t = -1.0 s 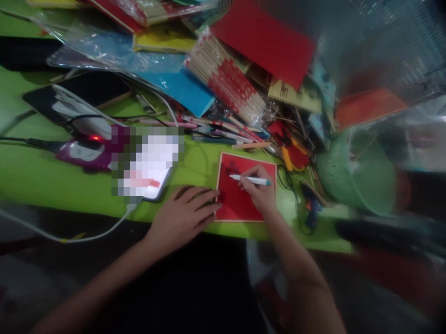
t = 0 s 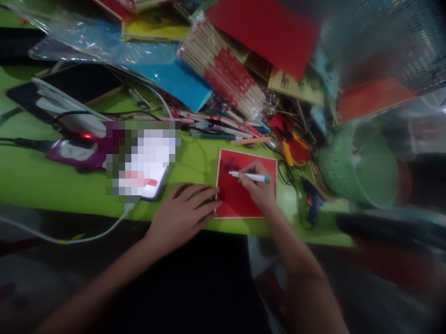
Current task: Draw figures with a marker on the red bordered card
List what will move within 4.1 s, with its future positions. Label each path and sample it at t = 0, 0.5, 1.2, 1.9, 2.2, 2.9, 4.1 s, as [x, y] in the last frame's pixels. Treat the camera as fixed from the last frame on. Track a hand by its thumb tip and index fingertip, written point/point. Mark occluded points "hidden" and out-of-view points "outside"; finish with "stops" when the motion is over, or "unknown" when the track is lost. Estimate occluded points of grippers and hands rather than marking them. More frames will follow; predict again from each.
white marker with teal end: [250, 176] [250, 177] [250, 177] [252, 179] [253, 181] [258, 179] [266, 164]
right hand: [239, 173]/[242, 176] [238, 174]/[242, 176] [239, 174]/[243, 176] [241, 178]/[245, 179] [242, 181]/[247, 183] [246, 179]/[238, 174] [263, 159]/[255, 160]

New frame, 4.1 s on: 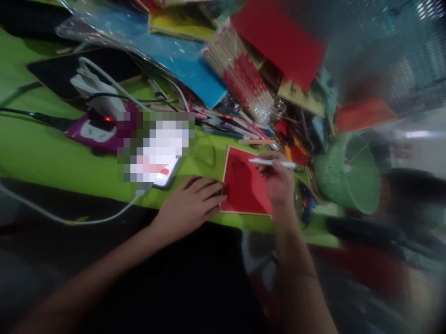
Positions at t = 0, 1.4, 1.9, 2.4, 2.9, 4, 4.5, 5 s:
white marker with teal end: [273, 163] [254, 169] [255, 171] [256, 172] [256, 173] [257, 176] [257, 177] [265, 170]
right hand: [271, 158]/[262, 159] [245, 166]/[251, 169] [246, 167]/[251, 170] [246, 169]/[252, 172] [247, 171]/[253, 174] [247, 176]/[253, 178] [247, 176]/[253, 178] [258, 168]/[259, 168]

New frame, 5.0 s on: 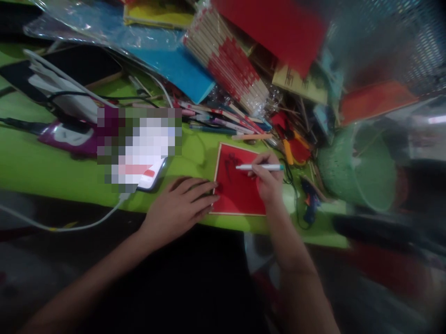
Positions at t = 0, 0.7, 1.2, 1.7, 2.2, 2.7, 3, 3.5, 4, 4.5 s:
right hand: [252, 166]/[254, 165] [246, 162]/[250, 162] [244, 161]/[249, 162] [245, 161]/[249, 162] [245, 161]/[250, 162] [244, 162]/[249, 162] [245, 163]/[249, 163] [245, 165]/[249, 166] [246, 170]/[248, 171] [245, 174]/[249, 175]

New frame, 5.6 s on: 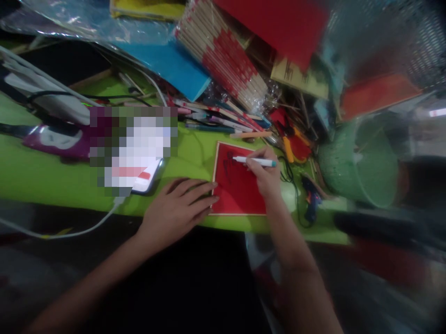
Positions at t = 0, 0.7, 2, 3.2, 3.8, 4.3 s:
white marker with teal end: [254, 161] [255, 162] [254, 161] [255, 165] [255, 168] [254, 172]
right hand: [246, 159]/[252, 160] [246, 159]/[251, 161] [246, 159]/[250, 161] [246, 164]/[251, 165] [247, 168]/[250, 170] [247, 173]/[250, 174]

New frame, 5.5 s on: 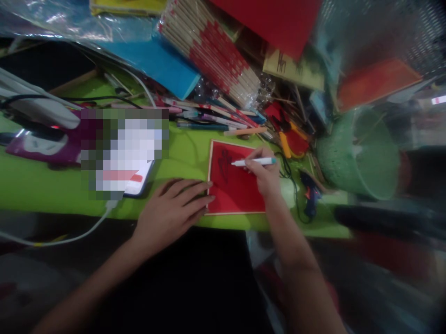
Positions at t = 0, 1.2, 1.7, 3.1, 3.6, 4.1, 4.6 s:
white marker with teal end: [254, 162] [252, 167] [250, 172] [254, 162] [253, 167] [250, 172] [255, 165]
right hand: [245, 160]/[249, 162] [243, 167]/[247, 168] [241, 174]/[246, 173] [246, 161]/[249, 163] [245, 166]/[249, 167] [241, 173]/[246, 173] [247, 165]/[249, 164]

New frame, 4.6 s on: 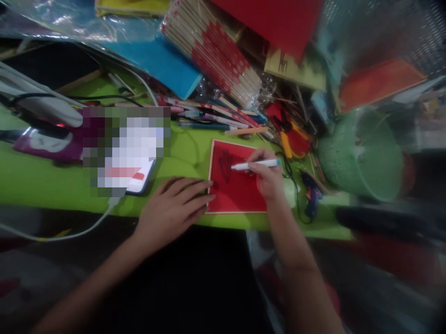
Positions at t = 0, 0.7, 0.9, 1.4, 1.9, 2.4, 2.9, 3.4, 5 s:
white marker with teal end: [256, 164] [252, 171] [251, 173] [249, 173] [248, 173] [247, 171] [247, 168] [247, 169] [285, 160]
right hand: [248, 164]/[250, 163] [238, 171]/[245, 172] [236, 173]/[243, 173] [237, 173]/[243, 174] [235, 174]/[241, 176] [234, 170]/[241, 173] [233, 166]/[239, 169] [234, 166]/[240, 169] [277, 152]/[279, 157]

